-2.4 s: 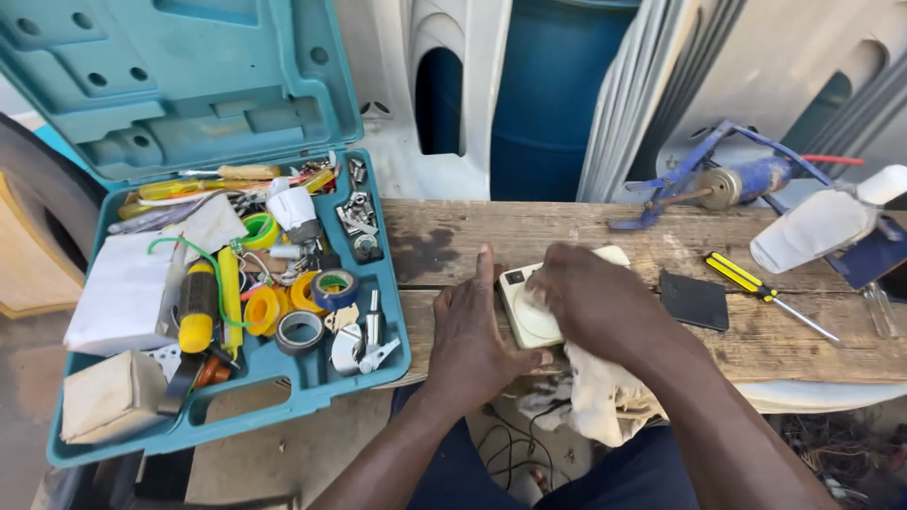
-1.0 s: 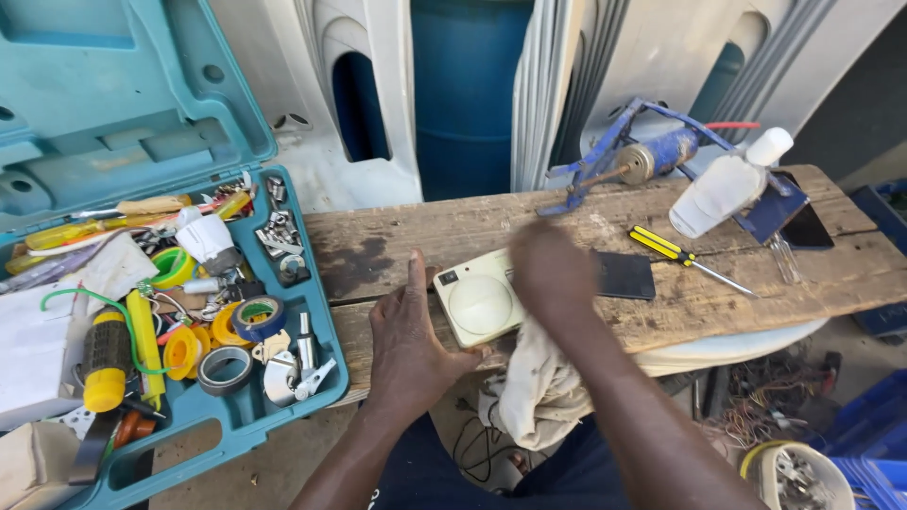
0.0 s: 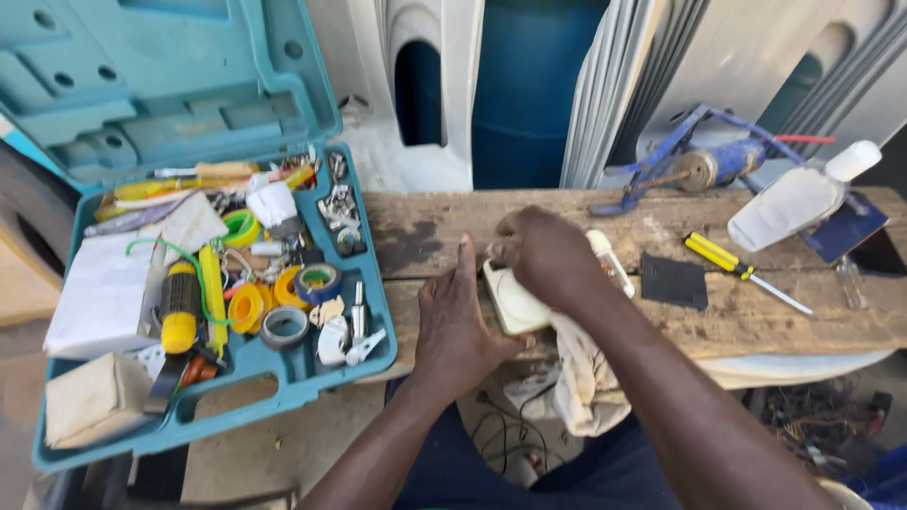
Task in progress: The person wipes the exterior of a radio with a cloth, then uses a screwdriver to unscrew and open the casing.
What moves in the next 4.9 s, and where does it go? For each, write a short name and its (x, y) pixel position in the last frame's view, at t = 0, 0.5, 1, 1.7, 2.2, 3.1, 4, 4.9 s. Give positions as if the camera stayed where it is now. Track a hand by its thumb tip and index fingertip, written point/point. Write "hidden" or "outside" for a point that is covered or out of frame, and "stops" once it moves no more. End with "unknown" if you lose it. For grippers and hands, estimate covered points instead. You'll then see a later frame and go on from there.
cream portable radio with cord: (546, 290) (570, 283) (576, 281) (568, 289) (561, 286) (570, 290) (566, 293) (549, 291)
dirty off-white cloth: (584, 380) (565, 385) (559, 391) (554, 422) (533, 410) (531, 393) (517, 398) (579, 390)
left hand: (528, 352)/(461, 246) (527, 355)/(457, 247) (517, 349)/(451, 245) (526, 352)/(506, 271) (529, 343)/(486, 261) (534, 353)/(476, 240) (528, 359)/(482, 248) (527, 353)/(477, 251)
right hand: (489, 275)/(496, 270) (485, 281)/(500, 284) (485, 278)/(498, 280) (529, 321)/(528, 310) (525, 332)/(523, 314) (539, 353)/(536, 328) (539, 360)/(543, 346) (584, 273)/(579, 267)

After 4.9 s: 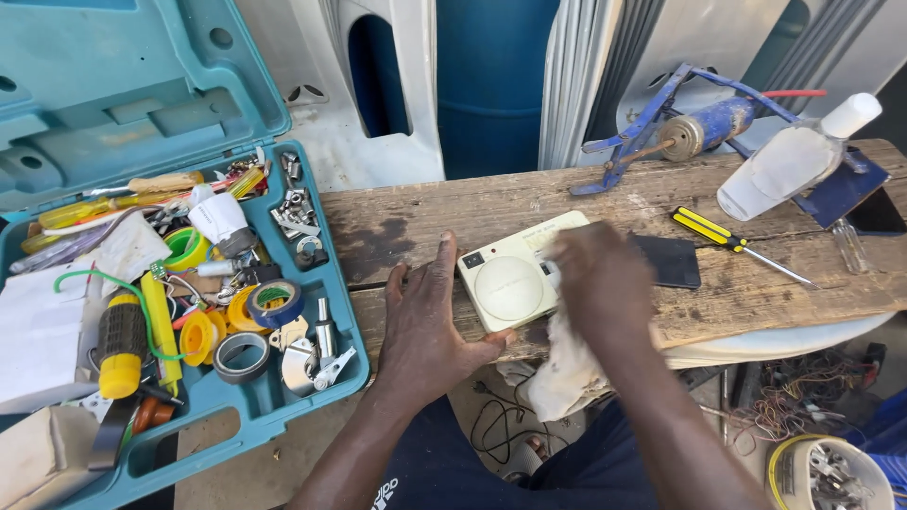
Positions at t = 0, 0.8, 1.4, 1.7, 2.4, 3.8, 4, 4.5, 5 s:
cream portable radio with cord: (527, 272) (533, 268) (525, 273) (520, 286) (496, 261) (502, 261) (501, 262) (496, 286) (515, 290)
dirty off-white cloth: (567, 371) (576, 361) (549, 393) (512, 378) (484, 406) (486, 392) (499, 415) (576, 360) (573, 363)
left hand: (510, 339)/(446, 236) (502, 337)/(442, 237) (497, 328)/(464, 272) (498, 322)/(469, 264) (468, 288)/(459, 270) (451, 280)/(472, 271) (442, 282)/(469, 267) (471, 327)/(449, 274) (507, 338)/(507, 281)
right hand: (564, 248)/(558, 242) (591, 296)/(592, 287) (560, 275)/(572, 248) (538, 328)/(546, 309) (489, 318)/(496, 305) (507, 332)/(515, 315) (546, 326)/(548, 319) (610, 258)/(599, 237) (580, 244)/(584, 228)

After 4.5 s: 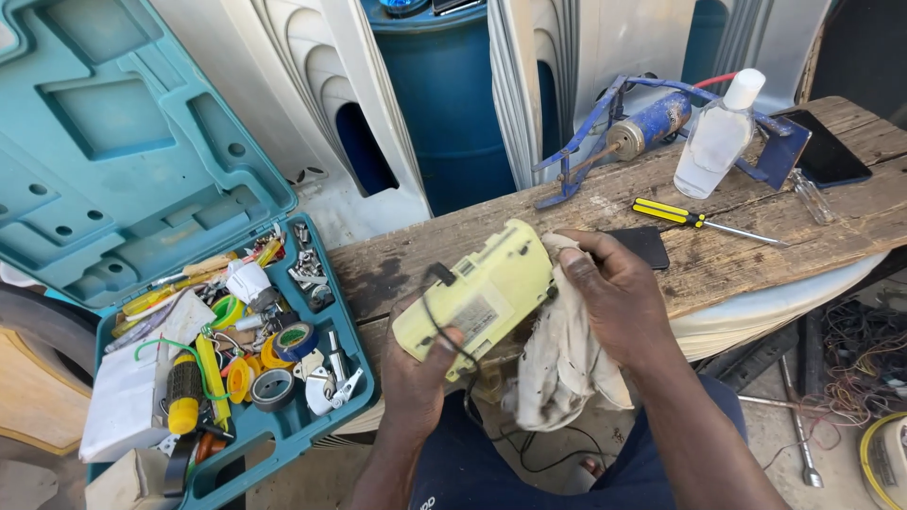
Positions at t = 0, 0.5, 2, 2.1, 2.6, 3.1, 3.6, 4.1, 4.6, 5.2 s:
cream portable radio with cord: (475, 299) (495, 301) (455, 302) (457, 309) (455, 308) (459, 311) (461, 303) (458, 309) (488, 308) (462, 324)
dirty off-white cloth: (560, 354) (566, 360) (515, 361) (510, 380) (526, 380) (510, 397) (476, 420) (519, 358) (531, 348) (534, 389)
left hand: (454, 338)/(436, 297) (494, 344)/(479, 292) (461, 363)/(390, 289) (459, 363)/(389, 290) (457, 366)/(391, 291) (458, 364)/(391, 291) (449, 370)/(380, 292) (450, 336)/(393, 304) (474, 365)/(409, 303) (455, 358)/(437, 294)
right hand: (568, 255)/(559, 240) (548, 250)/(551, 235) (465, 294)/(465, 286) (478, 295)/(481, 289) (478, 295)/(479, 288) (486, 318)/(492, 315) (434, 350)/(440, 348) (522, 261)/(528, 245) (559, 257)/(565, 241) (500, 294)/(496, 284)

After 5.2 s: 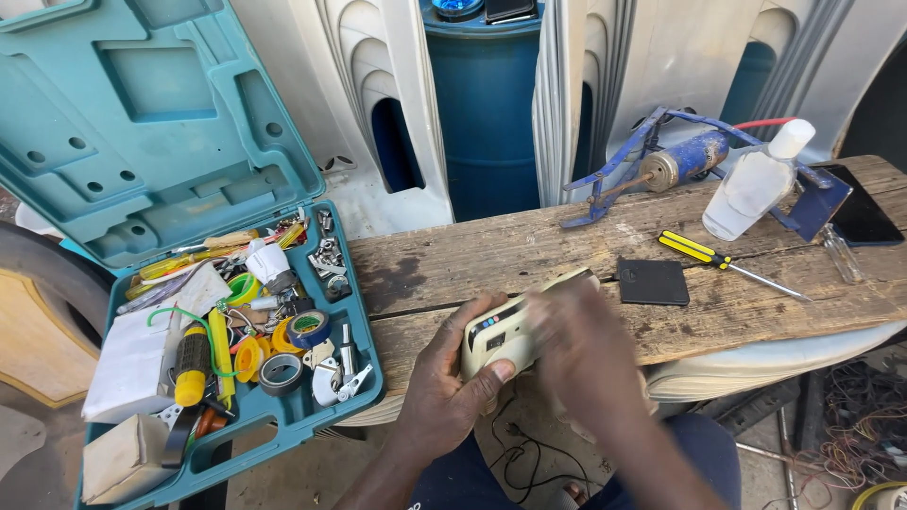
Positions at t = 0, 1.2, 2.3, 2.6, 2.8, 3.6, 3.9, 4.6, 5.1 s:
cream portable radio with cord: (517, 329) (563, 346) (566, 338) (564, 338) (563, 326) (512, 294) (524, 294) (519, 289) (508, 273)
dirty off-white cloth: (574, 404) (584, 414) (597, 382) (580, 381) (544, 369) (657, 420) (729, 400) (678, 301) (678, 301)
left hand: (509, 362)/(492, 295) (531, 412)/(540, 338) (542, 394)/(545, 335) (543, 394)/(546, 336) (541, 381)/(534, 319) (472, 291)/(447, 258) (474, 320)/(465, 267) (494, 355)/(468, 281) (501, 296)/(476, 273)
right hand: (551, 304)/(544, 293) (581, 344)/(581, 334) (642, 289)/(619, 279) (626, 317)/(623, 302) (556, 363)/(555, 337) (708, 351)/(709, 337) (799, 319)/(807, 309) (674, 231)/(690, 211) (588, 320)/(593, 288)

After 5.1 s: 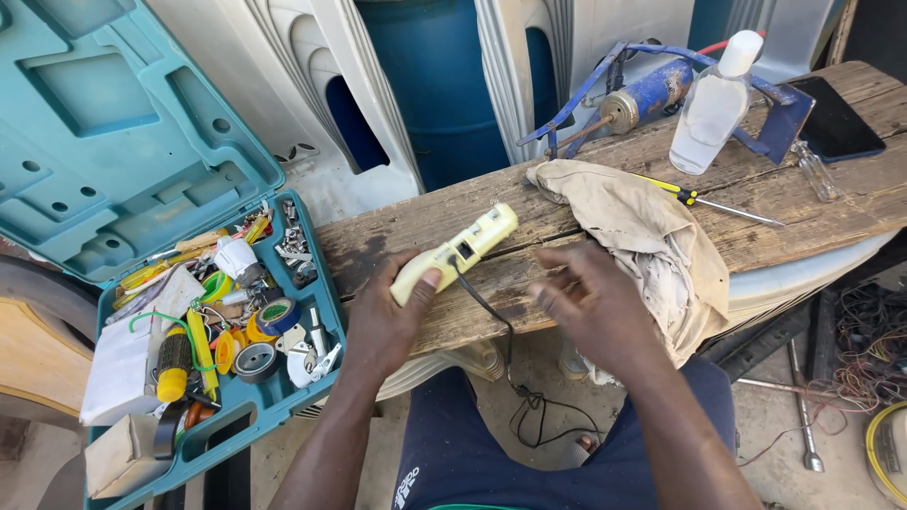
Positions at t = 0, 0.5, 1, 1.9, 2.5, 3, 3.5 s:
cream portable radio with cord: (455, 254) (440, 270) (434, 275) (433, 270) (430, 273) (455, 256) (458, 257)
left hand: (445, 278)/(427, 257) (356, 248)/(413, 254) (333, 252)/(400, 251) (331, 246)/(392, 246) (342, 244)/(389, 251) (358, 236)/(413, 240) (377, 229)/(418, 236)
right hand: (538, 292)/(542, 258) (487, 297)/(486, 275) (469, 313)/(469, 292) (681, 190)/(680, 171) (700, 169)/(703, 159) unknown

